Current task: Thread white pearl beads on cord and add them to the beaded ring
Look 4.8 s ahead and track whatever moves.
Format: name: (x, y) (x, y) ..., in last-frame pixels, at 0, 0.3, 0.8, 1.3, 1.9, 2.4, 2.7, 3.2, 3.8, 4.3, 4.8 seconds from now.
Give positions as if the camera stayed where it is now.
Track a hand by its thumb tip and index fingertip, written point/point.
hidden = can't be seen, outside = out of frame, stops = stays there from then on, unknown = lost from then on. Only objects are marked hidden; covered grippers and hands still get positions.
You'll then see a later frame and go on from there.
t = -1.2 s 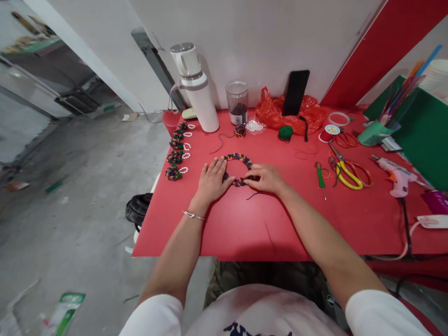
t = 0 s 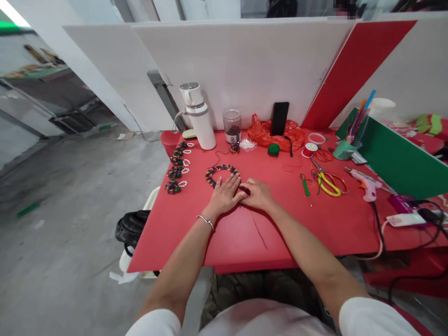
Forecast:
left hand: (243, 192)/(242, 178) (243, 192)/(242, 177) (243, 192)/(244, 178) (244, 192)/(245, 178) (243, 191)/(243, 178) (244, 192)/(245, 180) (236, 185)/(241, 179) (235, 184)/(240, 182) (221, 179)/(229, 177) (224, 187)/(230, 184) (227, 189)/(233, 184)
right hand: (238, 195)/(239, 190) (240, 198)/(239, 199) (240, 198)/(237, 198) (241, 197)/(240, 198) (243, 198)/(241, 199) (243, 198)/(240, 198) (241, 198)/(240, 197) (235, 202)/(233, 198) (248, 199)/(243, 200) (240, 206)/(237, 204) (239, 211)/(239, 216)

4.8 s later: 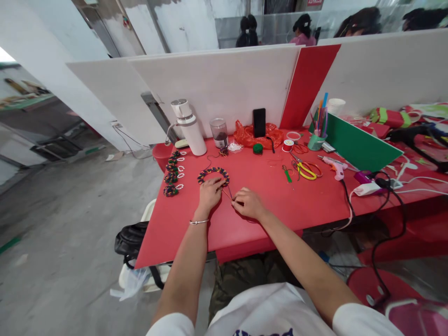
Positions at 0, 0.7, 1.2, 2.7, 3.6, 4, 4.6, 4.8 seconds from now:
dark multicolored beaded ring with cord: (214, 178) (214, 178) (214, 178) (213, 178) (213, 174) (203, 171) stops
left hand: (220, 186)/(225, 181) (220, 186)/(225, 181) (219, 186)/(225, 180) (216, 185)/(216, 183) (218, 177)/(217, 166) (224, 179)/(228, 172) (223, 177)/(226, 170) (219, 172)/(222, 167)
right hand: (232, 202)/(232, 206) (228, 203)/(226, 199) (231, 208)/(231, 212) (222, 187)/(217, 186) (219, 195)/(216, 193) (220, 193)/(215, 193) (218, 193)/(213, 189) (222, 183)/(217, 178)

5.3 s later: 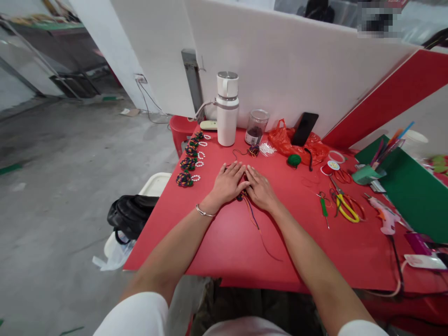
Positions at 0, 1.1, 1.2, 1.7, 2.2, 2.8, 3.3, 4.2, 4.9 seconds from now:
dark beaded ornament with pearl loop: (188, 164) (188, 164) (188, 164) (188, 164) (188, 164) (188, 164) (186, 162) (256, 174) (261, 175)
left hand: (248, 181)/(246, 167) (255, 193)/(250, 171) (254, 192)/(247, 170) (254, 192)/(245, 168) (253, 192)/(244, 170) (255, 191)/(249, 173) (189, 158)/(184, 155) (257, 174)/(250, 168) (259, 170)/(255, 171)
right hand: (245, 185)/(243, 171) (255, 180)/(249, 173) (251, 180)/(246, 172) (250, 180)/(246, 170) (248, 183)/(244, 172) (249, 181)/(246, 172) (250, 180)/(246, 173) (254, 178)/(252, 169) (267, 171)/(261, 171)

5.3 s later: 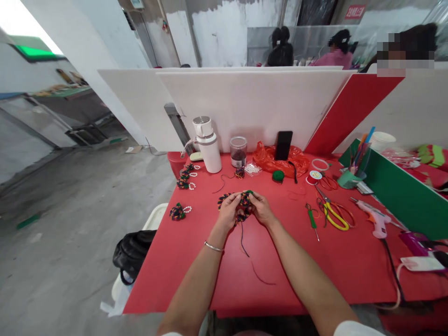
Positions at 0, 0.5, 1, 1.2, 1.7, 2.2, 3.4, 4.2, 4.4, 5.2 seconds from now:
dark beaded ornament with pearl loop: (246, 201) (255, 193) (258, 187) (254, 193) (256, 189) (307, 44) hidden hidden hidden hidden
left hand: (243, 196)/(242, 196) (250, 189)/(249, 190) (246, 187)/(252, 188) (250, 190)/(251, 192) (245, 184)/(250, 193) (239, 182)/(250, 191) (239, 182)/(249, 191) (240, 182)/(247, 190) (239, 182)/(249, 190) (237, 210)/(241, 201)
right hand: (248, 195)/(243, 193) (255, 191)/(256, 186) (260, 186)/(259, 179) (254, 193)/(252, 186) (259, 186)/(255, 182) (323, 44)/(304, 56) unknown

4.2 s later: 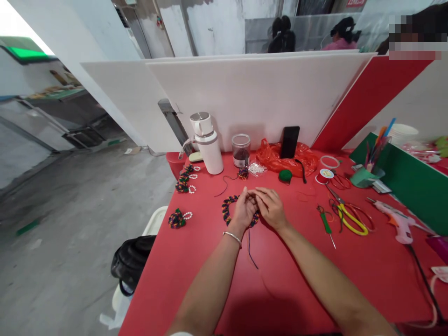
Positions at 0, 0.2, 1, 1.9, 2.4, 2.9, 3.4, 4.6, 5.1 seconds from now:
dark multicolored beaded ring with cord: (240, 212) (240, 212) (240, 210) (242, 209) (246, 210) (245, 207) (246, 206) stops
left hand: (245, 184)/(254, 192) (245, 183)/(256, 192) (242, 215)/(246, 204) (243, 220)/(246, 222) (242, 218)/(249, 216) (245, 219)/(252, 216) (244, 218)/(251, 212) (244, 220)/(253, 215) (250, 229)/(259, 214)
right hand: (258, 197)/(251, 192) (262, 196)/(255, 190) (250, 224)/(244, 224) (255, 222)/(247, 225) (259, 223)/(249, 225) (261, 233)/(254, 239) (262, 235)/(255, 238) stops

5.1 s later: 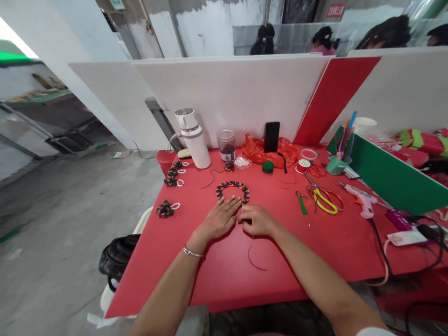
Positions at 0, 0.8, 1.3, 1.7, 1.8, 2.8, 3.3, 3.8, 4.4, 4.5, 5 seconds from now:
left hand: (234, 215)/(242, 202) (242, 221)/(243, 200) (245, 224)/(245, 197) (247, 227)/(245, 197) (247, 229)/(244, 197) (248, 227)/(247, 201) (247, 224)/(244, 207) (256, 230)/(251, 212) (258, 238)/(249, 216) (258, 238)/(248, 217) (258, 242)/(247, 218)
right hand: (245, 222)/(239, 225) (247, 220)/(243, 224) (244, 210)/(244, 212) (239, 217)/(241, 218) (241, 215)/(241, 217) (246, 215)/(245, 217) (247, 205)/(236, 198) (252, 204)/(238, 194) (245, 206)/(234, 204) (242, 208)/(232, 206) (241, 210)/(231, 207)

